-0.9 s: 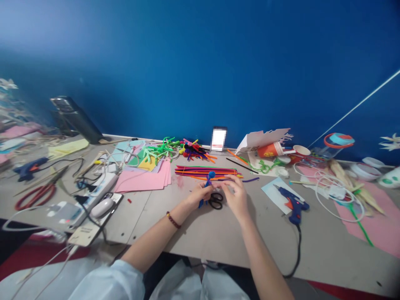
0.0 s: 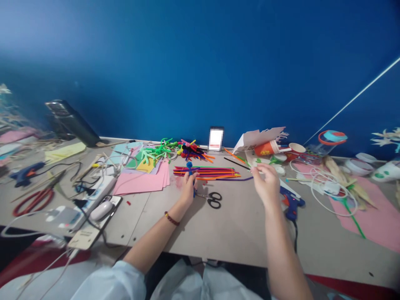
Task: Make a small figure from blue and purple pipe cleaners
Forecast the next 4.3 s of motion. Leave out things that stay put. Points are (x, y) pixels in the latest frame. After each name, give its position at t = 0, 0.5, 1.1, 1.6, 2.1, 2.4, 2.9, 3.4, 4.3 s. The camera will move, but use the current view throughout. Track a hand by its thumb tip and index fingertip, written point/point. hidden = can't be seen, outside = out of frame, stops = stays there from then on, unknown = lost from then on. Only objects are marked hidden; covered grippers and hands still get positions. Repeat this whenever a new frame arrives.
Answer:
blue pipe cleaner figure: (191, 175) (192, 176) (196, 177) (203, 179) (208, 183) (204, 181) (206, 180) (208, 182) (232, 180)
short purple pipe cleaner: hidden hidden hidden hidden (211, 179) (209, 178) (211, 179) (210, 183) (235, 176)
left hand: (197, 173)/(196, 176) (192, 171)/(199, 173) (195, 172)/(202, 176) (205, 176)/(207, 182) (211, 181)/(211, 186) (208, 178)/(207, 182) (210, 181)/(211, 184) (207, 183)/(210, 180) (187, 169)/(193, 170)
right hand: (253, 168)/(252, 171) (262, 131)/(261, 135) (254, 156)/(258, 158) (219, 178)/(220, 170) (218, 181)/(215, 180) (218, 182)/(216, 178) (219, 181)/(218, 176) (214, 185)/(215, 180) (238, 175)/(237, 173)

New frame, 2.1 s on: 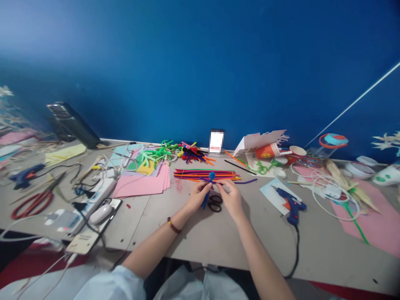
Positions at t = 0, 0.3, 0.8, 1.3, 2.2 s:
blue pipe cleaner figure: (209, 186) (205, 184) (207, 182) (209, 185) (234, 183)
short purple pipe cleaner: (212, 182) (210, 181) (212, 182) (211, 186) (237, 179)
left hand: (212, 183)/(212, 189) (209, 181)/(208, 185) (211, 184)/(212, 187) (208, 186)/(212, 183) (188, 171)/(194, 172)
right hand: (219, 184)/(216, 183) (219, 185)/(217, 181) (220, 184)/(220, 179) (215, 188)/(216, 183) (239, 179)/(239, 176)

